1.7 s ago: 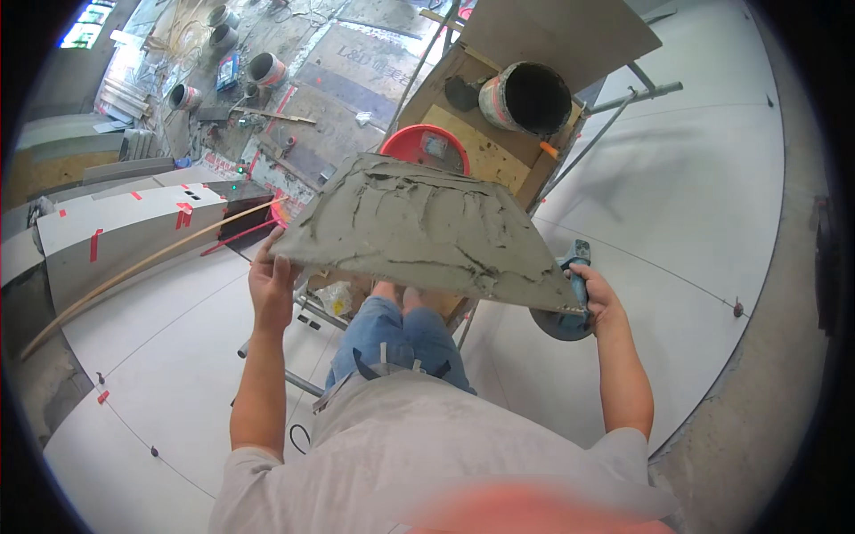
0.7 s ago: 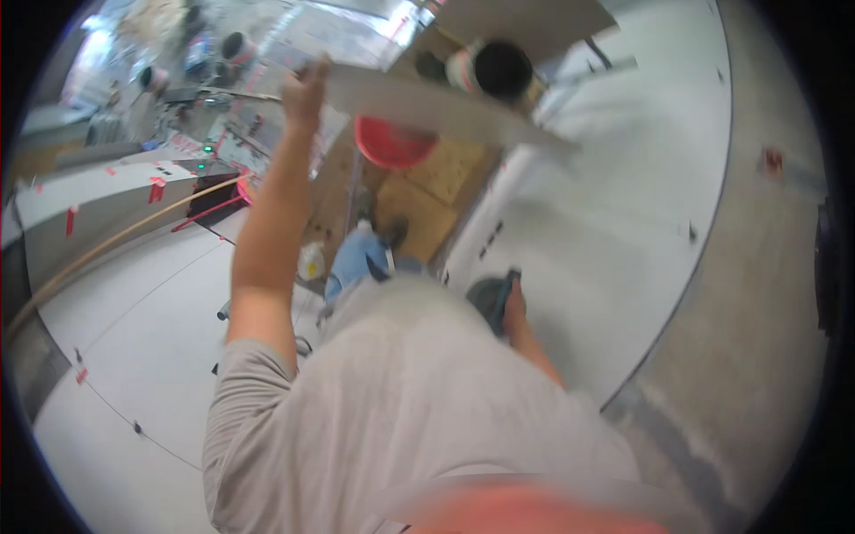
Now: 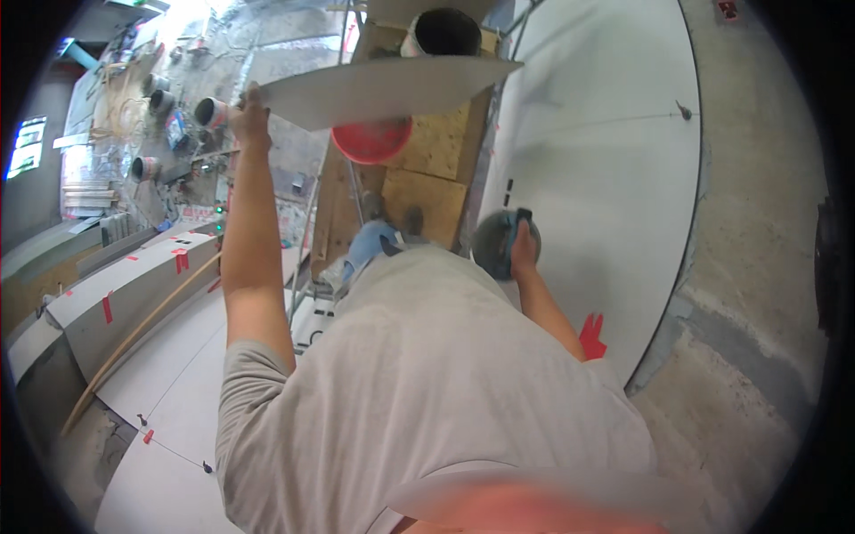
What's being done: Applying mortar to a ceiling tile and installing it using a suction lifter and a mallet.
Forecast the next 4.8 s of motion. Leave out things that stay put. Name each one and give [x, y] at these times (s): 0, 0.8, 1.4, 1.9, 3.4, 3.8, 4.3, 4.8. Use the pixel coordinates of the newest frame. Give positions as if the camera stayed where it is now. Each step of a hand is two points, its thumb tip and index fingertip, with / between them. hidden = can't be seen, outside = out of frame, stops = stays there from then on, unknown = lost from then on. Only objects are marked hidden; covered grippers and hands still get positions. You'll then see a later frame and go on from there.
teal suction lifter with round pad: [505, 243] [512, 274] [501, 277] [448, 190] [387, 121] stops
left hand: [248, 85]/[253, 93] [242, 82]/[248, 93] [239, 81]/[247, 91] [232, 97]/[239, 102] [257, 113]/[226, 102] [228, 102]/[231, 100] [231, 101]/[232, 103] [231, 110]/[233, 102]
right hand: [523, 221]/[510, 229] [531, 257]/[519, 262] [490, 266]/[494, 267] [435, 203]/[446, 189] [379, 129]/[396, 118] stops

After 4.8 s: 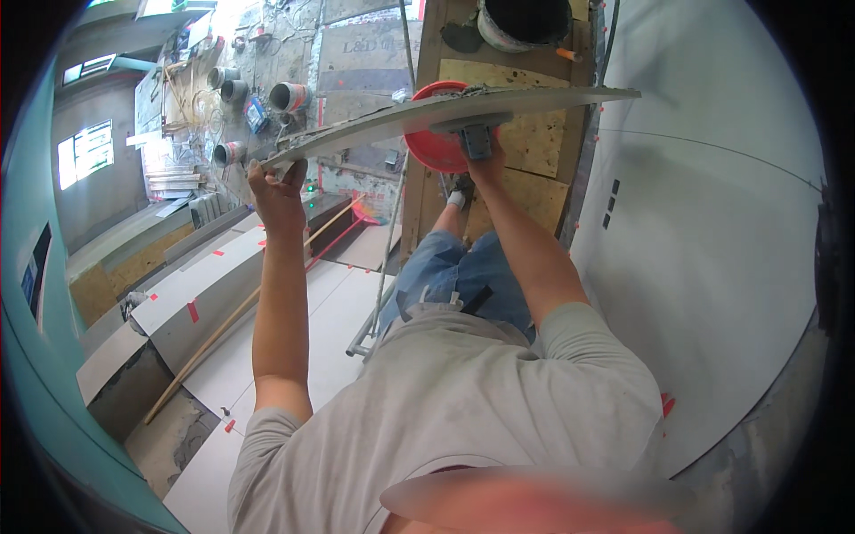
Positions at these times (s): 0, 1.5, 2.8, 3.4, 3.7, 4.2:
left hand: [264, 166]/[267, 151] [257, 167]/[275, 154] [255, 167]/[272, 154] [253, 171]/[262, 154] [246, 168]/[260, 154] [243, 165]/[264, 154]
right hand: [460, 143]/[478, 130] [467, 139]/[476, 131] [464, 145]/[478, 130] [458, 142]/[469, 120] [456, 138]/[464, 115] [454, 139]/[460, 114]

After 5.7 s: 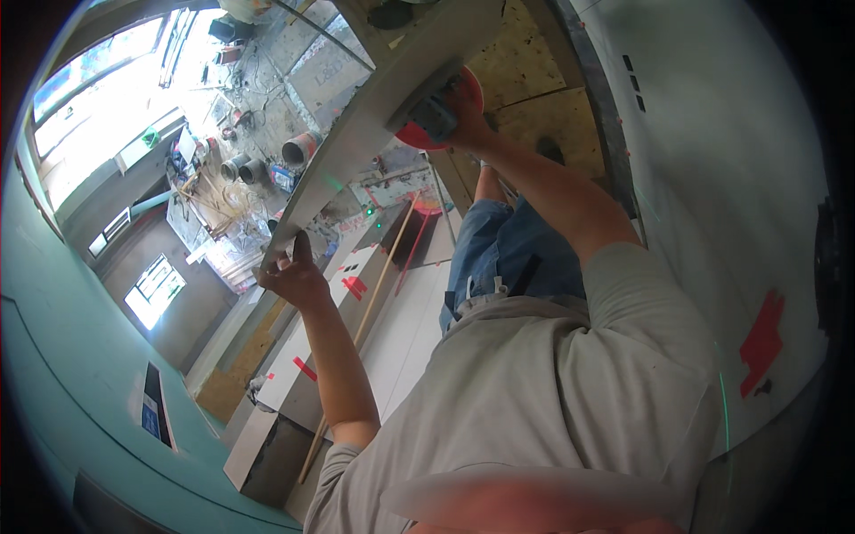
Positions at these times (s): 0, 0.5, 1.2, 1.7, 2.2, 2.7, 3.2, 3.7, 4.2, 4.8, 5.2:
large white tile with mortar backing: [374, 113] [384, 119] [392, 107] [380, 100] [397, 87] [401, 137] [393, 109] [418, 115] [405, 125] [458, 120] [462, 120]
teal suction lifter with round pad: [430, 109] [434, 108] [427, 108] [423, 100] [438, 83] [439, 133] [440, 104] [470, 114] [477, 126] hidden hidden
left hand: [257, 264]/[273, 238] [278, 244]/[284, 227] [291, 204]/[301, 198] [277, 200]/[294, 193] [295, 187]/[300, 177] [302, 248]/[313, 239] [281, 236]/[294, 216] [289, 246]/[301, 220] [280, 272]/[294, 242] [358, 181]/[368, 161] [372, 183]/[378, 166]
right hand: [420, 131]/[416, 94] [523, 143]/[527, 129] [610, 157]/[617, 137] [631, 174]/[632, 165] [654, 190]/[656, 186] [616, 158]/[620, 162] [530, 143]/[534, 102] [463, 127]/[474, 92] [451, 126]/[453, 96] [468, 136]/[471, 108] [453, 132]/[451, 112]

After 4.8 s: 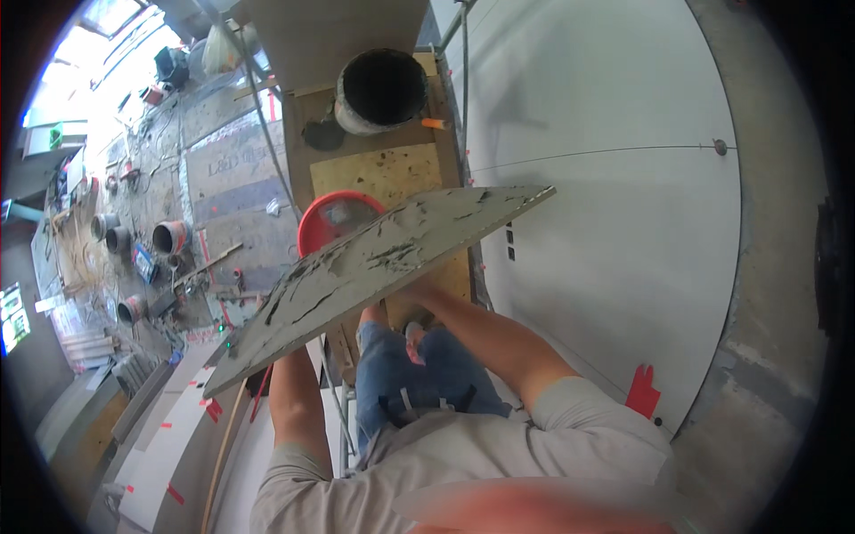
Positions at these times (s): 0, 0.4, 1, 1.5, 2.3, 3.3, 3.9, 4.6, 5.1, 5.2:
large white tile with mortar backing: [367, 267] [366, 267] [373, 293] [455, 256] [586, 323] [716, 438] [715, 481] [719, 476] [718, 466] [717, 466]
teal suction lifter with round pad: hidden hidden [417, 324] [514, 380] [604, 427] [652, 533] outside outside stops
left hand: [256, 310]/[269, 291] [259, 314]/[267, 297] [274, 286]/[286, 275] [323, 275]/[317, 266] [471, 264]/[470, 248] [652, 353]/[625, 370] [698, 416]/[676, 416] [698, 409]/[682, 411] stops
right hand: [376, 284]/[381, 258] [370, 280]/[371, 260] [401, 327]/[399, 306] [493, 407]/[505, 385] [588, 443]/[595, 428] [646, 531]/[651, 529] outside outside outside outside

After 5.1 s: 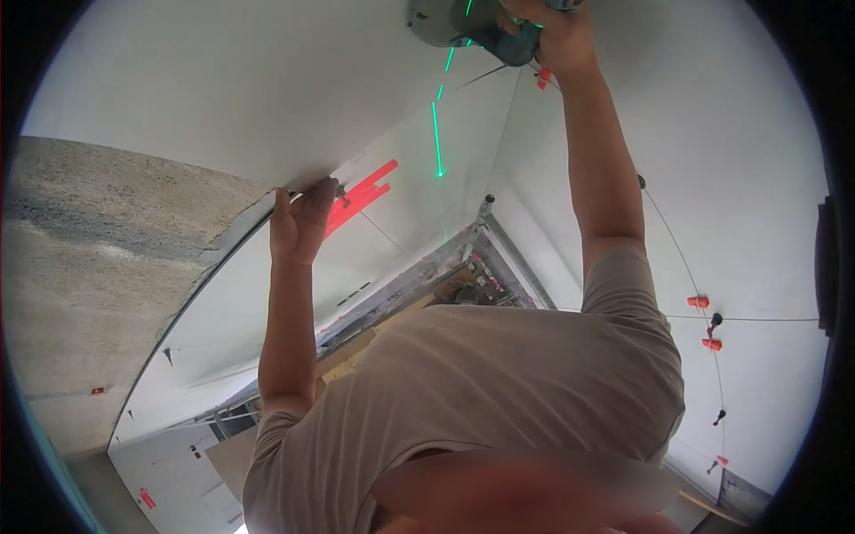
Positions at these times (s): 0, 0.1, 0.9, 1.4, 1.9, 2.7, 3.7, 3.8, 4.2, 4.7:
large white tile with mortar backing: [274, 73] [278, 73] [297, 65] [306, 65] [310, 70] [318, 95] outside outside outside outside
teal suction lifter with round pad: [481, 23] [485, 20] [488, 8] [483, 4] [463, 4] [461, 14] outside outside outside outside
left hand: [274, 184]/[308, 171] [278, 183]/[310, 171] [289, 180]/[319, 170] [288, 177]/[322, 168] [290, 173]/[322, 167] [252, 116]/[208, 94] [278, 70]/[257, 40] [278, 70]/[258, 41] [278, 70]/[262, 43] [271, 92]/[262, 63]
right hand: outside outside [504, 4]/outside [500, 3]/outside outside outside outside outside outside unknown

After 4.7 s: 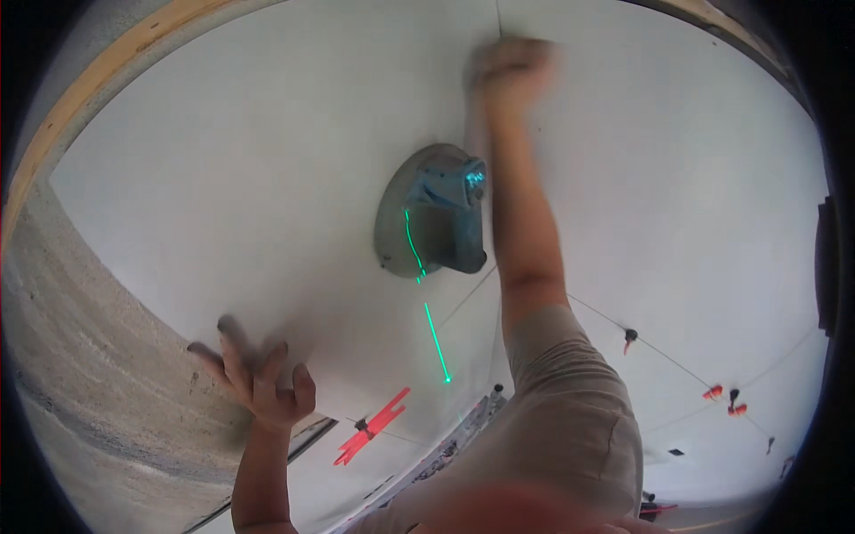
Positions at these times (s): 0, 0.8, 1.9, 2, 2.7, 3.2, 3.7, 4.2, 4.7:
large white tile with mortar backing: [301, 200] [288, 213] [283, 216] [286, 216] [286, 219] [295, 229] [278, 221] [285, 232] [335, 320]
left hand: [289, 370]/[275, 345] [288, 368]/[279, 346] [293, 370]/[289, 356] [293, 368]/[288, 354] [293, 369]/[288, 355] [290, 367]/[286, 352] [291, 364]/[286, 349] [295, 370]/[290, 355] [300, 344]/[293, 322]
right hand: [563, 47]/[540, 72] [537, 3]/[523, 28] outside/[512, 21] outside/[513, 14] outside/[513, 15] outside outside outside [474, 21]/[468, 57]

